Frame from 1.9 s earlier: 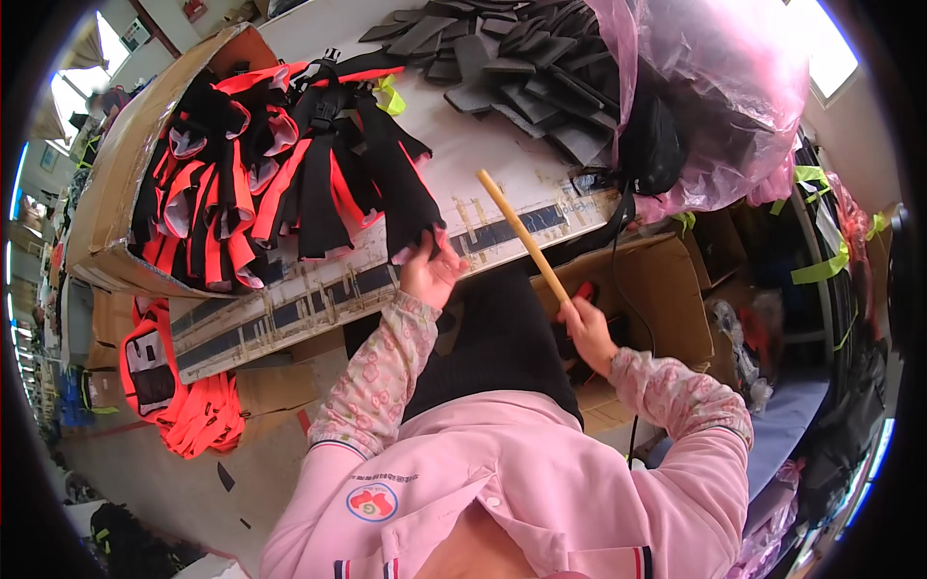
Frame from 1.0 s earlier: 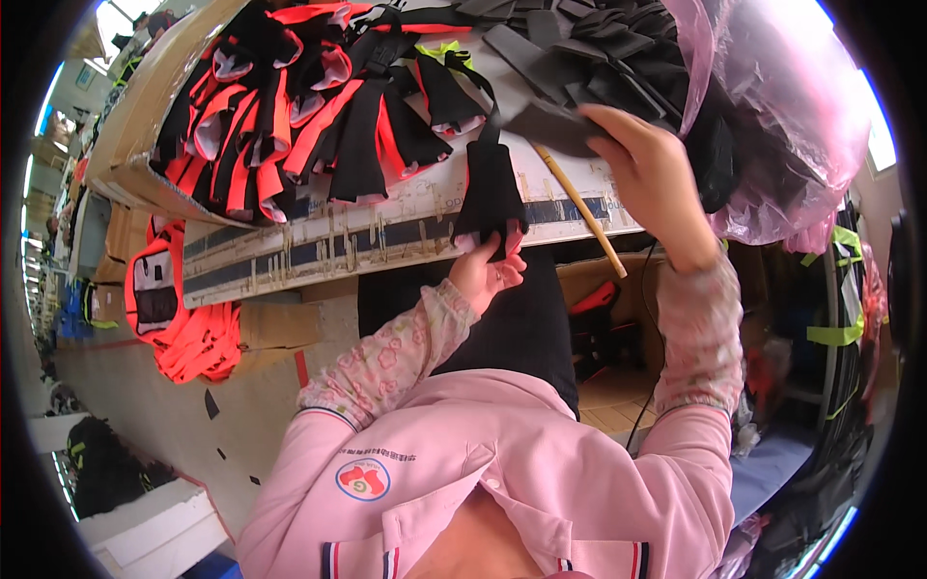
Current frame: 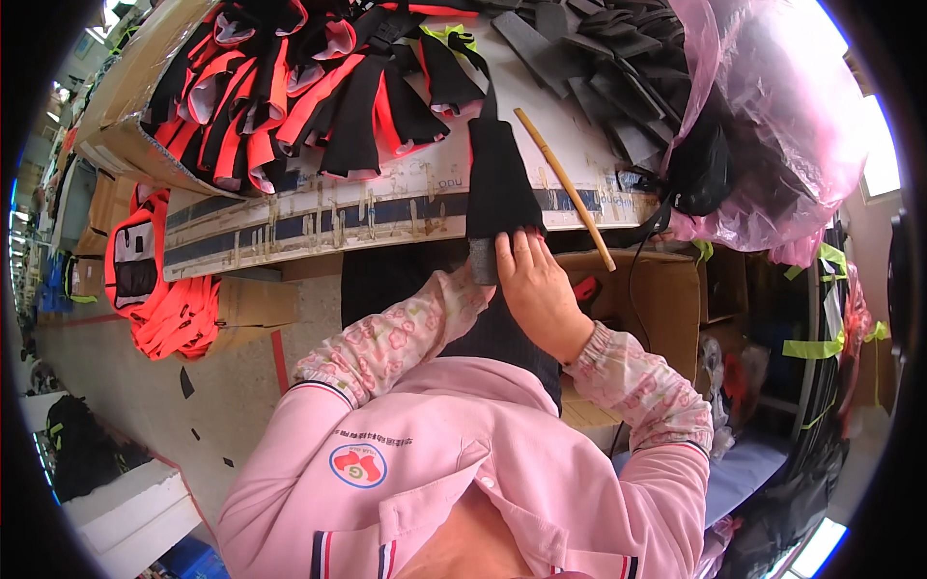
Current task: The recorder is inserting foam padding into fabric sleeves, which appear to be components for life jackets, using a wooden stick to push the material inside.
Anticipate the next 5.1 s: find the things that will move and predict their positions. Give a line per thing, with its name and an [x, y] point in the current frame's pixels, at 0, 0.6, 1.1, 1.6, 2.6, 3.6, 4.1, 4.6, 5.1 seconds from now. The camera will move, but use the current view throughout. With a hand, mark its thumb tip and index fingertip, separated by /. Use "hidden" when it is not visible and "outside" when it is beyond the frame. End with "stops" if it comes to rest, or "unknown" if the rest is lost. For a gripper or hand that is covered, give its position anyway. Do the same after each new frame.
black and neon red fabric sleeve: [500, 181] [492, 189] [486, 196] [489, 196] [485, 190] [483, 177] [472, 165] [470, 211] [500, 190]
left hand: [479, 270]/[487, 259] [498, 263]/[497, 248] [482, 262]/[492, 245] [475, 258]/[478, 243] [475, 245]/[481, 249] [465, 222]/[486, 241] [475, 252]/[475, 259] [485, 253]/[485, 265] [500, 248]/[509, 266]
right hand: [515, 267]/[510, 237] [491, 265]/[486, 255] [479, 268]/[476, 260] [481, 276]/[482, 276] [466, 254]/[469, 262] [479, 251]/[474, 229] [442, 224]/[462, 176] [433, 188]/[457, 146] [524, 252]/[518, 232]

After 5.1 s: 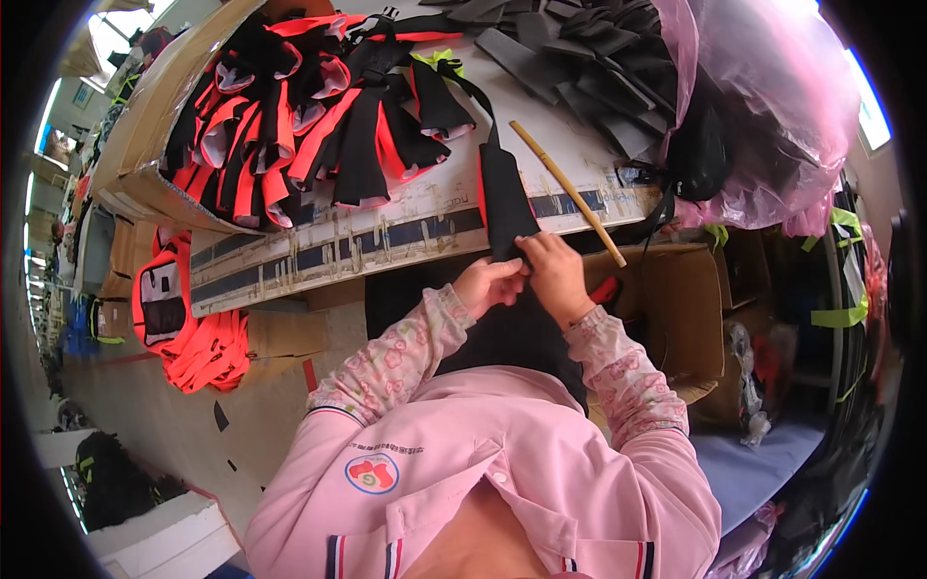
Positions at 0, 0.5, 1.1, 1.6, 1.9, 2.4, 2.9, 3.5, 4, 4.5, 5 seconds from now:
black and neon red fabric sleeve: [505, 203] [538, 211] [545, 225] [708, 310] hidden hidden hidden hidden hidden hidden hidden
black and neon red fabric sleeve: [439, 103] [439, 103] [439, 103] [439, 103] [439, 106] [473, 175] [503, 166] [486, 192] [483, 198] stops
left hand: [512, 258]/[522, 274] [475, 172]/[505, 161] [478, 196]/[517, 192] [438, 145]/[419, 139] [443, 133]/[432, 135] [478, 227]/[481, 223] [473, 226]/[471, 212] [476, 243]/[483, 246] [478, 246]/[484, 252] [485, 241]/[510, 251] [493, 248]/[511, 253]
right hand: [535, 260]/[527, 241] [579, 263]/[572, 239] [590, 268]/[588, 242] [748, 283]/[741, 266] [641, 275]/[630, 247] [509, 206]/[501, 165] [532, 222]/[521, 178] [505, 248]/[505, 212] [510, 251]/[505, 214] [513, 254]/[502, 218] [453, 218]/[471, 167]

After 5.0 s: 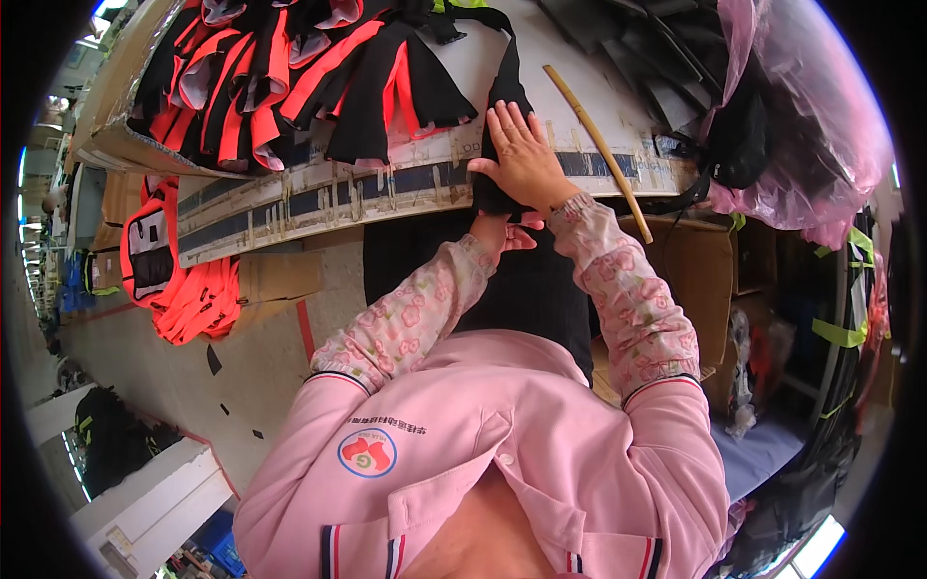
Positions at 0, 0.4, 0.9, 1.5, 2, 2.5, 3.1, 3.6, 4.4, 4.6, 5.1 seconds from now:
wooden stick: [601, 149] [601, 149] [609, 146] [591, 279] [537, 237] [561, 256] [547, 276] [544, 236] [623, 115] stops
black and neon red fabric sleeve: [503, 148] [502, 151] [509, 155] [516, 162] [512, 156] [507, 162] [511, 156] [531, 156] [522, 140] [524, 142] [524, 120]
gray foam pad: hidden hidden hidden hidden hidden hidden hidden hidden hidden [661, 98] [675, 160]
left hand: [511, 200]/[529, 207] [513, 196]/[530, 205] [514, 195]/[535, 205] [523, 200]/[544, 208] [528, 209]/[544, 223] [529, 212]/[536, 236] [529, 211]/[542, 225] [522, 206]/[529, 225] [519, 192]/[531, 202] [516, 193]/[527, 203] [526, 163]/[544, 177]
right hand: [472, 164]/[497, 110] [507, 144]/[522, 104] [625, 211]/[630, 203] [636, 332]/[630, 346] [542, 243]/[538, 262] [571, 277]/[573, 296] [555, 318]/[549, 337] [528, 237]/[520, 253] [652, 157]/[660, 159] [670, 81]/[673, 74] [764, 175]/[768, 126]

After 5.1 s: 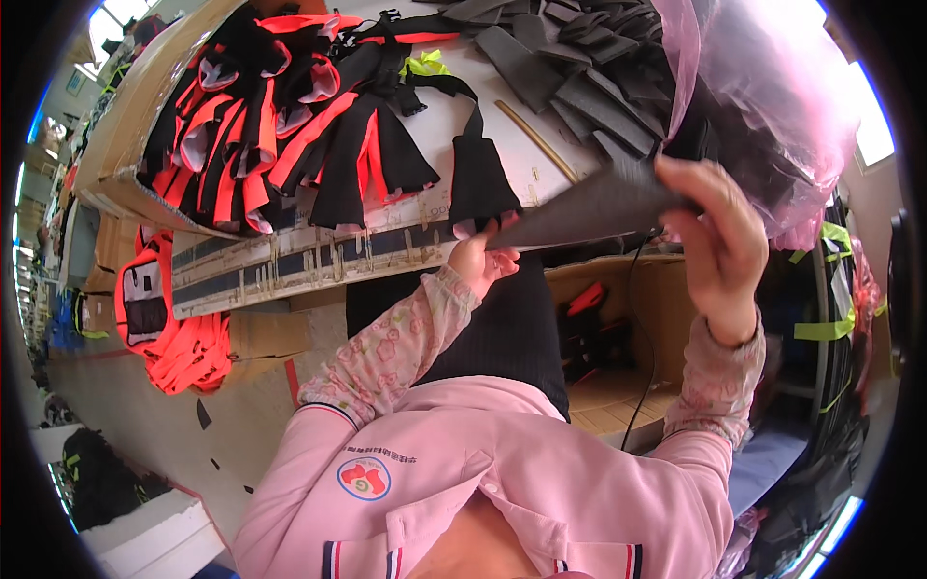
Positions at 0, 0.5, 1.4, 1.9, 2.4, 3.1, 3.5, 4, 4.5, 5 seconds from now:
black and neon red fabric sleeve: [481, 184] [482, 186] [484, 215] [484, 219] [500, 205] [483, 210] [478, 211] [478, 200] [478, 201] [483, 209]
gray foam pad: [594, 206] [491, 282] hidden hidden hidden hidden hidden hidden hidden hidden
left hand: [489, 221]/[506, 233] [512, 238]/[536, 239] [508, 279]/[515, 275] [490, 292]/[491, 287] [507, 278]/[504, 262] [480, 284]/[476, 267] [487, 287]/[485, 261] [484, 255]/[491, 258] [461, 250]/[479, 261] [484, 276]/[483, 286]
right hand: [682, 200]/[671, 157] [545, 334]/[509, 325] [504, 287]/[501, 276] [480, 296]/[484, 296] [541, 255]/[544, 261] [460, 276]/[467, 281] [475, 283]/[478, 283] [488, 277]/[476, 244] [485, 278]/[478, 251] [448, 217]/[471, 172]

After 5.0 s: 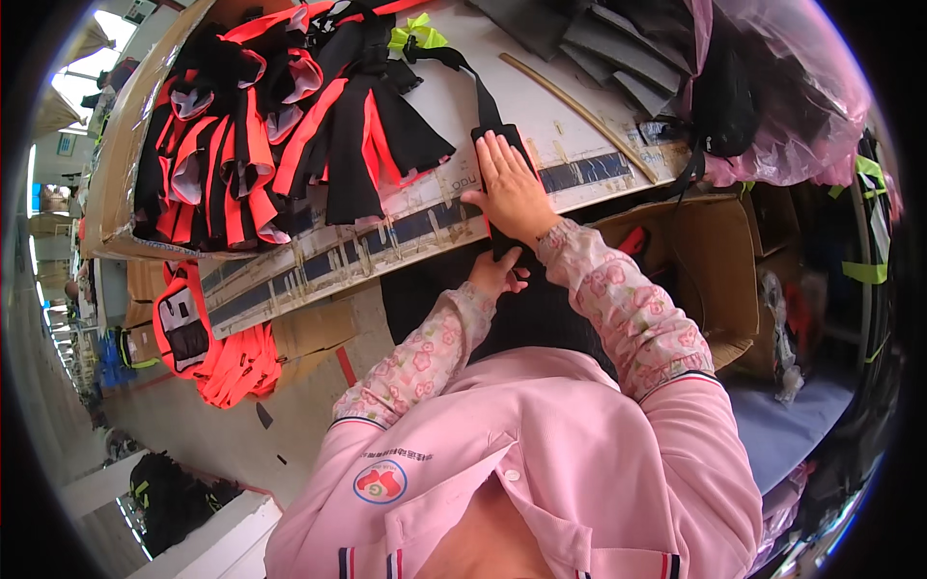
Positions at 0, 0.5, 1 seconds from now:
black and neon red fabric sleeve: [504, 177] [508, 180] [555, 159]
left hand: [518, 247]/[519, 257] [524, 248]/[529, 252] [515, 228]/[555, 248]
right hand: [468, 194]/[482, 141] [491, 221]/[499, 167] [599, 188]/[599, 184]

